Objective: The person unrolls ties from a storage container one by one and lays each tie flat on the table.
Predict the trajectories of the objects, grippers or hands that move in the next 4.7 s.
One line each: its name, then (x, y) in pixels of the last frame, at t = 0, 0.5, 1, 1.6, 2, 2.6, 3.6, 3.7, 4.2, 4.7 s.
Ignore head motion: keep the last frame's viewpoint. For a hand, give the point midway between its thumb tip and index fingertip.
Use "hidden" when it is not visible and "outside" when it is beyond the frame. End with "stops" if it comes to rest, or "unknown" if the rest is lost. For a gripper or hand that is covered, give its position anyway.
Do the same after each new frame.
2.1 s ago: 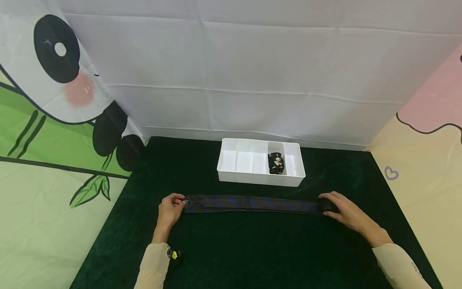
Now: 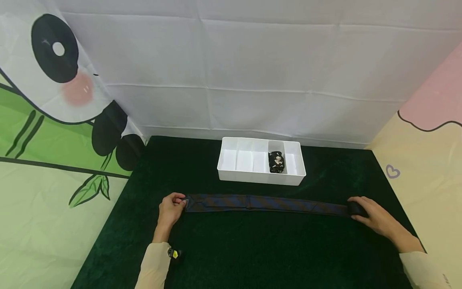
blue and brown striped tie: (274, 203) (277, 204) (280, 204) (282, 204) (283, 204) (286, 204) (288, 205) (289, 205) (292, 205) (295, 206)
right hand: (342, 208) (349, 210) (356, 211) (359, 211) (360, 211) (366, 211) (372, 213) (371, 212) (382, 210) (395, 216)

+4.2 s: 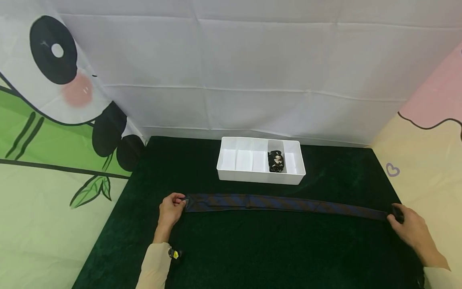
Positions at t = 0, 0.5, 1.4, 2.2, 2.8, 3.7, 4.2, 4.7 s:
right hand: (383, 209) (396, 215) (392, 217) (391, 217) (393, 217) (385, 197) (368, 183) (358, 176)

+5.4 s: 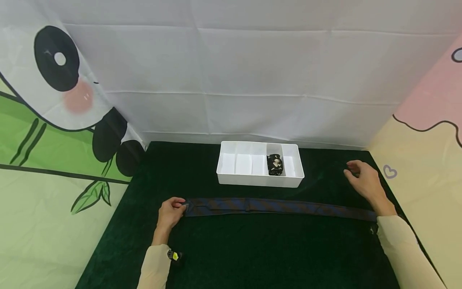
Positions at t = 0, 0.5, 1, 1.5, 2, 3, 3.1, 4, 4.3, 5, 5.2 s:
right hand: (339, 167) (329, 163) (319, 159) (307, 159) (296, 159) (276, 163) (275, 163) (267, 164) stops

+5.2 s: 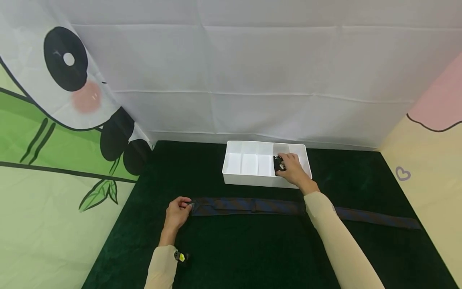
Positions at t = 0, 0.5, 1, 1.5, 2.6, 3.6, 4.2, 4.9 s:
black floral tie: (280, 164) (281, 163) (282, 160) (284, 158) (277, 168) (266, 180) (259, 187) (249, 195)
right hand: (271, 163) (271, 162) (272, 158) (274, 155) (265, 166) (254, 179) (247, 185) (237, 193)

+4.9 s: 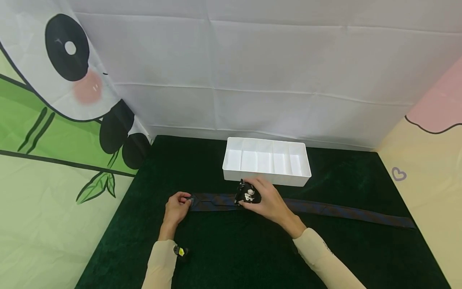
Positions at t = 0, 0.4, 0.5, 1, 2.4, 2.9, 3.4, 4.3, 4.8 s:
black floral tie: (248, 193) (242, 200) (239, 201) (230, 208) (203, 224) (197, 227) (192, 227) (187, 226) (185, 226)
left hand: (184, 198) (184, 198) (183, 198) (183, 198) (183, 197) (183, 198) (183, 198) (178, 198) (170, 208)
right hand: (236, 191) (229, 197) (227, 199) (218, 205) (190, 222) (184, 224) (181, 224) (177, 223) (176, 224)

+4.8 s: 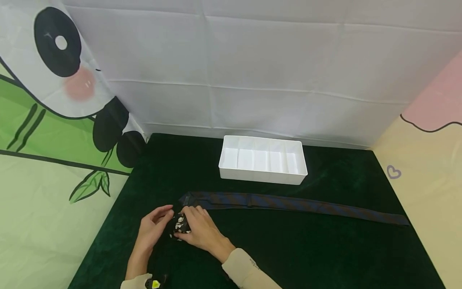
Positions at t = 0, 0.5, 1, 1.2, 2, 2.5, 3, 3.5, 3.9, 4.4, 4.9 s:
black floral tie: (181, 225) (178, 226) (176, 227) (176, 227) (178, 227) (182, 227) (186, 226) (189, 227) (191, 226) (195, 227) (199, 227)
left hand: (166, 207) (160, 214) (162, 221) (163, 223) stops
right hand: (172, 223) (169, 225) (167, 226) (167, 226) (168, 226) (175, 226) (183, 225) (189, 223) (194, 223) (199, 222) (208, 222)

